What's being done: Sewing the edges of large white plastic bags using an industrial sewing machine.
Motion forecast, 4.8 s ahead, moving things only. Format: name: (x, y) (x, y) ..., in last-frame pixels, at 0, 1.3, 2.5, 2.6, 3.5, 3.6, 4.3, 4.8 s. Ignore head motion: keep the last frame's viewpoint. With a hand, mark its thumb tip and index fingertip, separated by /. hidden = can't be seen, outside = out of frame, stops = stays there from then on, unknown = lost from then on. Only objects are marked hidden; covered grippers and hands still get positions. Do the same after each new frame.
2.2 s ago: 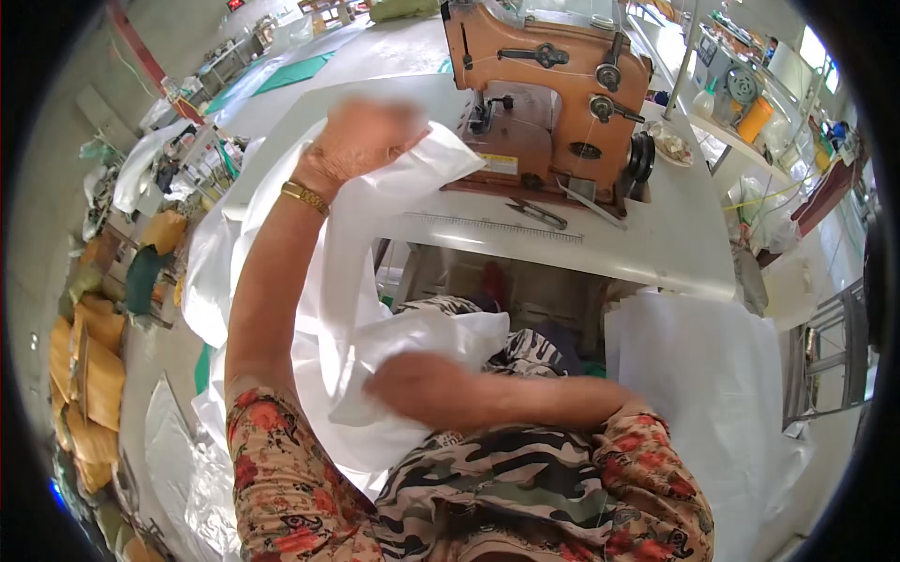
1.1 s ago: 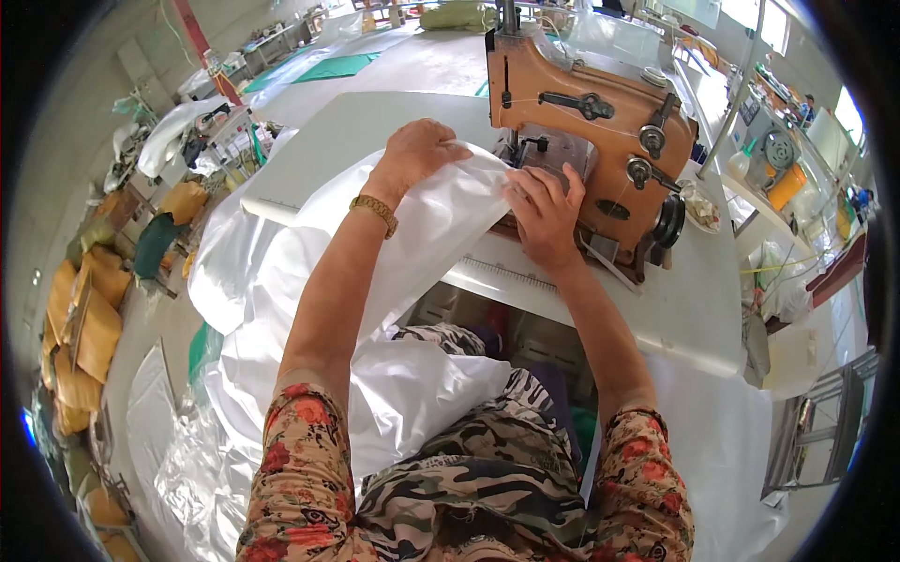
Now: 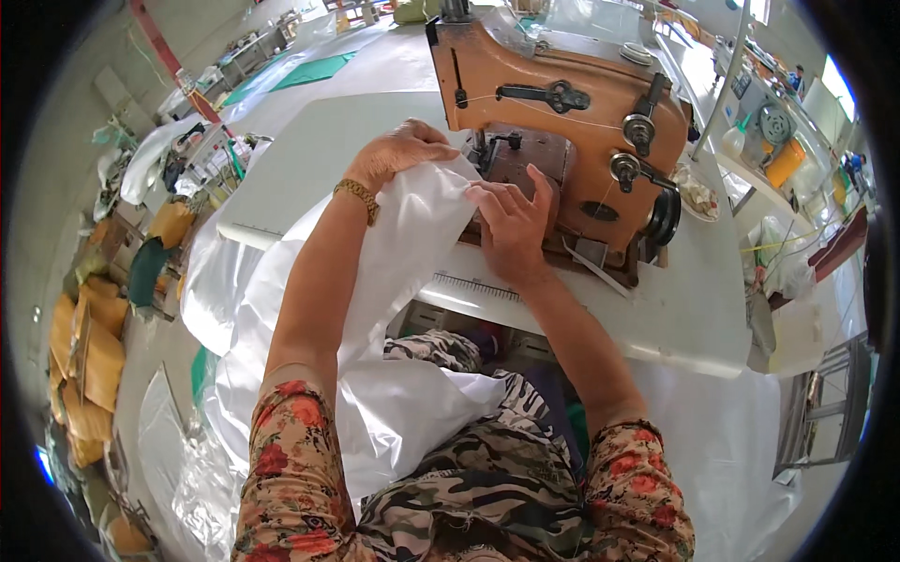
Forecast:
large white plastic bag: (352, 302) (373, 299) (328, 307) (324, 308) (316, 308) (317, 307) (316, 308) (323, 316)
left hand: (457, 157)/(446, 154) (457, 146)/(444, 155) (443, 206)/(457, 171) (441, 205)/(456, 176) (433, 191)/(448, 176) (434, 190)/(449, 174) (442, 174)/(450, 163) (447, 170)/(451, 161)
right hand: (486, 205)/(471, 194) (465, 210)/(459, 194) (493, 194)/(488, 173) (494, 196)/(487, 175) (475, 210)/(472, 184) (475, 209)/(473, 184) (470, 208)/(472, 174) (467, 210)/(472, 175)

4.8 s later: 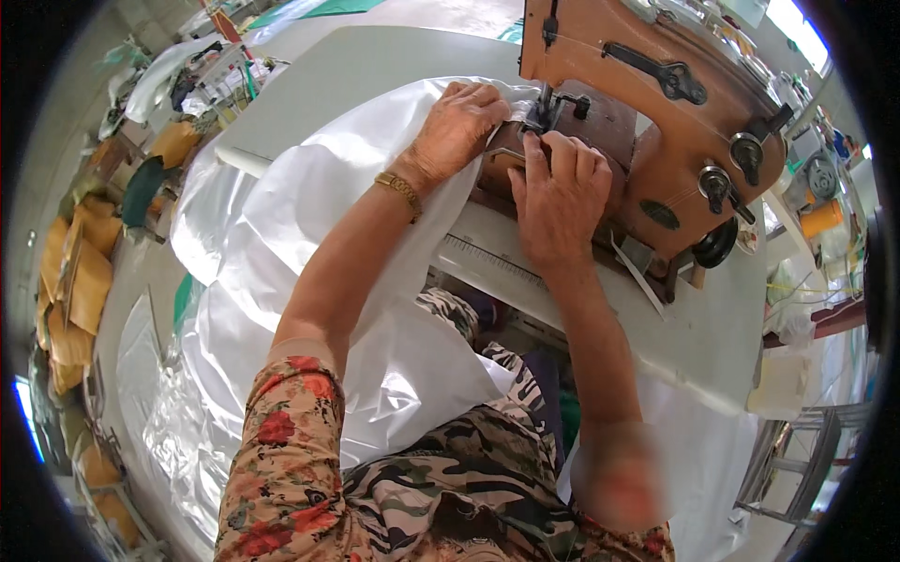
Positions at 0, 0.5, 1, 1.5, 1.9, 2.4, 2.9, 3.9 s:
large white plastic bag: (323, 267) (323, 267) (322, 276) (307, 269) (305, 269) (307, 271) (315, 260) (306, 257)
black sewing machine handwheel: (716, 242) (716, 242) (716, 242) (716, 242) (705, 239) (696, 237) (700, 229) (694, 218)
left hand: (497, 124)/(504, 115) (504, 129)/(509, 113) (482, 188)/(478, 146) (422, 200)/(431, 188) (425, 199)/(433, 188) (426, 199)/(434, 183) stops
right hand: (515, 174)/(530, 137) (516, 175)/(531, 137) (517, 178)/(534, 141) (518, 173)/(532, 144) (664, 237)/(698, 215) (723, 193)/(716, 181) (727, 187)/(717, 186) (719, 180)/(708, 183)

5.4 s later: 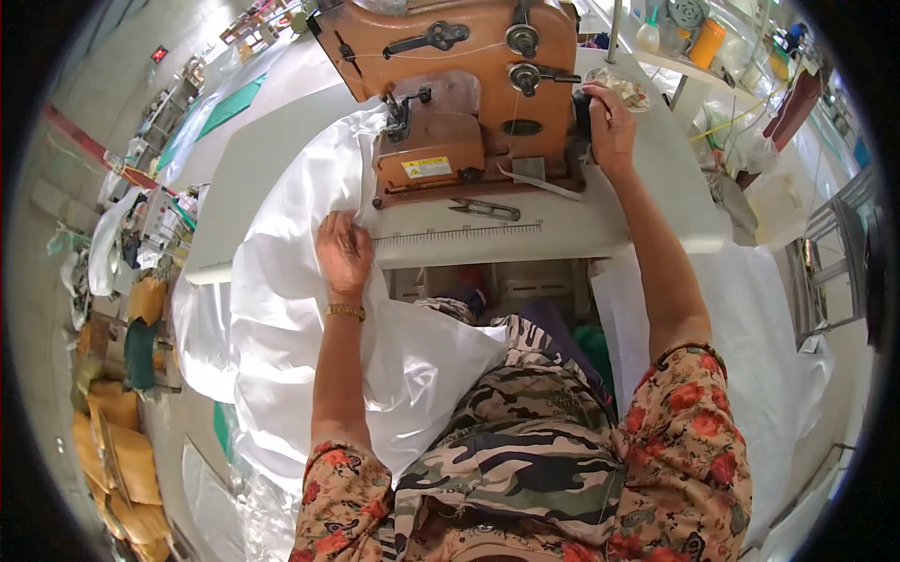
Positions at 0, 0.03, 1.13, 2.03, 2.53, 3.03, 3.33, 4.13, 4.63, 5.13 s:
large white plastic bag: (295, 316) (294, 316) (294, 350) (290, 344) (281, 347) (287, 352) (291, 342) (300, 326) (303, 319) (307, 321)
left hand: (354, 230)/(354, 215) (354, 230)/(354, 214) (351, 228)/(351, 215) (348, 225)/(351, 210) (323, 219)/(328, 198) (357, 263)/(362, 249) (375, 271)/(380, 255) (389, 277)/(392, 258) (397, 260)/(402, 242) (407, 241)/(408, 220)
right hand: (595, 96)/(586, 85) (594, 93)/(585, 83) (538, 147)/(531, 139) outside outside outside outside (393, 194)/(376, 173) (399, 198)/(383, 174) (409, 197)/(393, 172)

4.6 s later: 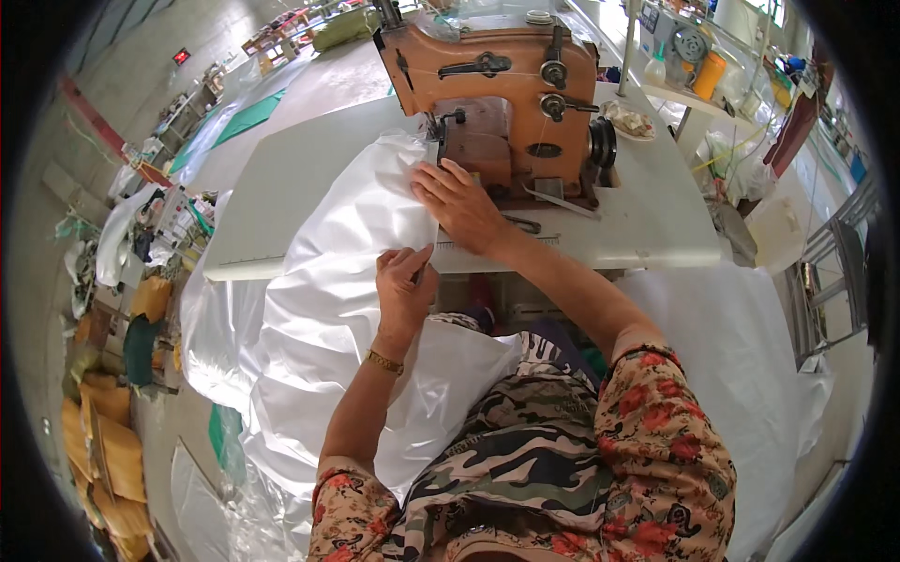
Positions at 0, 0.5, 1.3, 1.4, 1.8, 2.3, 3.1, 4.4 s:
large white plastic bag: (330, 316) (335, 317) (332, 319) (329, 320) (320, 327) (339, 337) (344, 334) (323, 341)
dark metal thread snips: (522, 223) (522, 223) (522, 223) (522, 223) (522, 223) (522, 223) (522, 223) (504, 215)
left hand: (425, 265)/(431, 248) (436, 248)/(439, 229) (424, 220)/(426, 213) (423, 217)/(425, 212) (411, 196)/(414, 184) (396, 169)/(403, 161) (383, 166)/(387, 159) (357, 195)/(360, 181)
right hand: (431, 208)/(417, 185) (440, 208)/(427, 184) (440, 214)/(427, 194) (439, 213)/(426, 192) (492, 222)/(487, 203) (526, 233)/(526, 214) (521, 233)/(523, 215) (523, 231)/(518, 221)

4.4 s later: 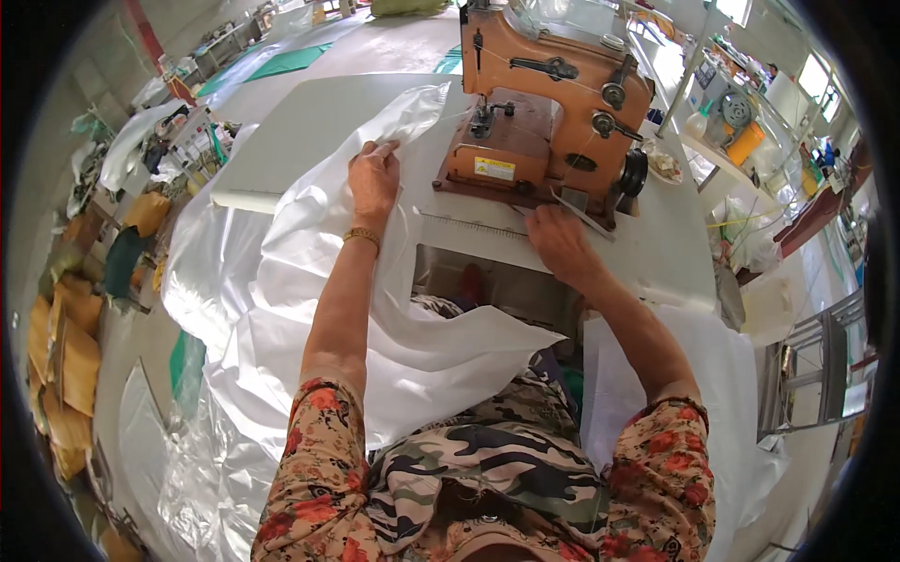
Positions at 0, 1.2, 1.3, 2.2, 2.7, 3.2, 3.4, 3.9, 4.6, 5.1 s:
large white plastic bag: (316, 288) (302, 284) (306, 285) (366, 342) (367, 336) (365, 285) (371, 273) (373, 264) (375, 257) (382, 253)
dark metal thread snips: (526, 212) (476, 186) (516, 208) (566, 233) stops
left hand: (390, 155)/(396, 142) (381, 158)/(387, 144) (373, 159)/(377, 146) (367, 158)/(372, 141) (409, 259)/(401, 255) (446, 116)/(442, 108) (455, 114)/(450, 109) (460, 127)/(455, 124) (444, 125)/(437, 128) (442, 122)/(434, 126)
right hand: (538, 233)/(536, 222) (472, 190)/(484, 182) (512, 216)/(520, 199) (525, 298)/(520, 289) (538, 295)/(536, 285) (461, 246)/(453, 231) (471, 234)/(486, 192) (505, 198)/(500, 178) (489, 187)/(488, 178) (484, 171)/(480, 163)

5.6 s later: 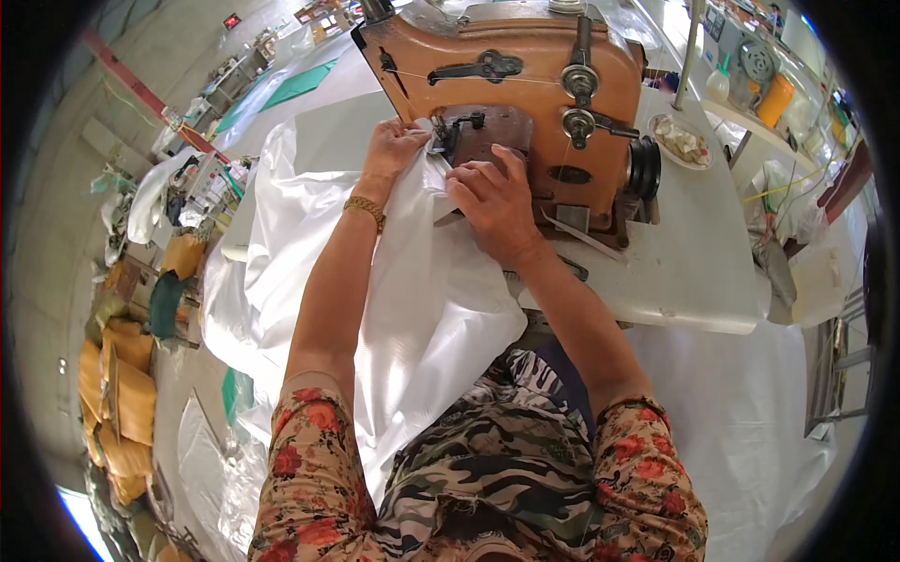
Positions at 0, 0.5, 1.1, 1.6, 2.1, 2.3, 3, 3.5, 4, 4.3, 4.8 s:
large white plastic bag: (373, 302) (378, 296) (374, 297) (344, 316) (338, 321) (338, 323) (334, 312) stops
left hand: (429, 135)/(419, 140) (427, 130)/(422, 133) (423, 123)/(410, 122) (421, 213)/(431, 179) (424, 203)/(430, 183) (427, 202)/(430, 187) (417, 188)/(421, 176) (423, 177)/(428, 167) (426, 166)/(431, 157) (427, 162)/(433, 151) (429, 161)/(436, 146)
right hand: (460, 200)/(452, 188) (458, 199)/(451, 185) (452, 201)/(441, 179) (459, 193)/(457, 166) (462, 199)/(453, 185) (462, 199)/(452, 186) (459, 197)/(446, 173) (454, 195)/(451, 162) stops

